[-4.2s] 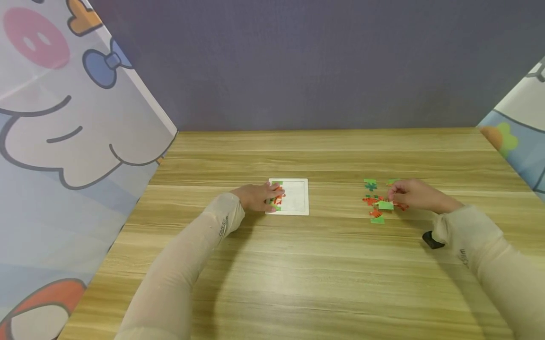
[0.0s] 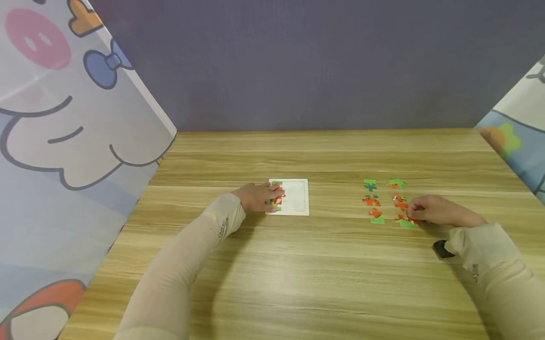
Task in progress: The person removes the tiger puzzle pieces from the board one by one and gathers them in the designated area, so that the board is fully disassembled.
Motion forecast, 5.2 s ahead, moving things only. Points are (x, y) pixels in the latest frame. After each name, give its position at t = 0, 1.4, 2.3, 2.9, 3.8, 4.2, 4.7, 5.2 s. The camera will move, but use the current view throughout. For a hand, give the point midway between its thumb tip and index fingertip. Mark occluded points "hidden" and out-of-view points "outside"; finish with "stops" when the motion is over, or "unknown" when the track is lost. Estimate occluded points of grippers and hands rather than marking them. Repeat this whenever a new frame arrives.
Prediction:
left hand: (280, 203) (279, 217) stops
right hand: (417, 218) (356, 186) (296, 189) (283, 192) (281, 191) (279, 188) (279, 179) (286, 183)

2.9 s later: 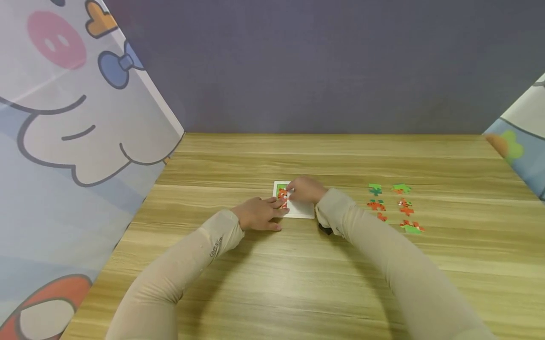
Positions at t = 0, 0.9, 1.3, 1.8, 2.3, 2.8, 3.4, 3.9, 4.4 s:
green corner puzzle piece with orange tip: (282, 189) (282, 188) (281, 187) (282, 187) (288, 188) (310, 183) (338, 181) (361, 180) (390, 179)
right hand: (287, 196) (285, 194) (283, 192) (284, 183) (290, 187) (313, 180) (343, 179) (368, 177) (398, 177)

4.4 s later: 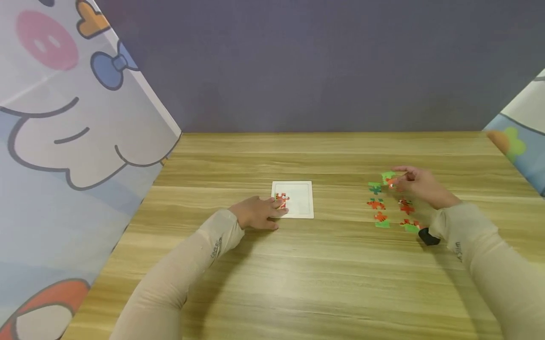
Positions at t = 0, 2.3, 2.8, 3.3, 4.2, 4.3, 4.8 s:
green corner puzzle piece with orange tip: (389, 178) hidden hidden hidden (429, 186) stops

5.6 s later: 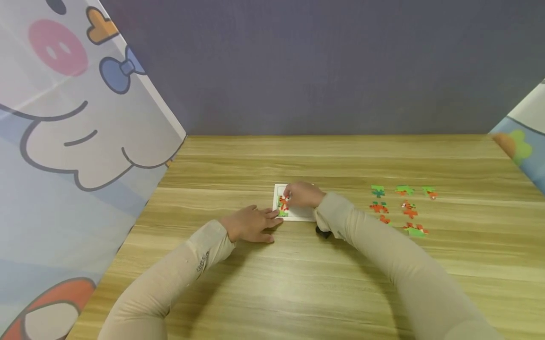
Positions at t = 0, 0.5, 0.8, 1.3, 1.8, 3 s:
orange and white striped puzzle piece: (284, 201) (284, 200) (283, 199) (292, 196) (311, 194) (387, 187)
right hand: (285, 203) (283, 202) (282, 201) (292, 194) (312, 191) (391, 183)

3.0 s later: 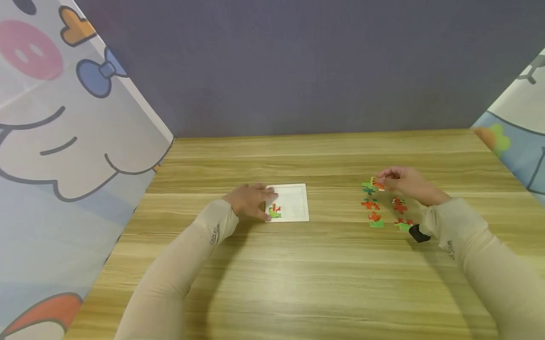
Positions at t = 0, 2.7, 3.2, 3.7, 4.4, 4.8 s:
orange and white striped puzzle piece: (378, 184) hidden hidden (427, 206) stops

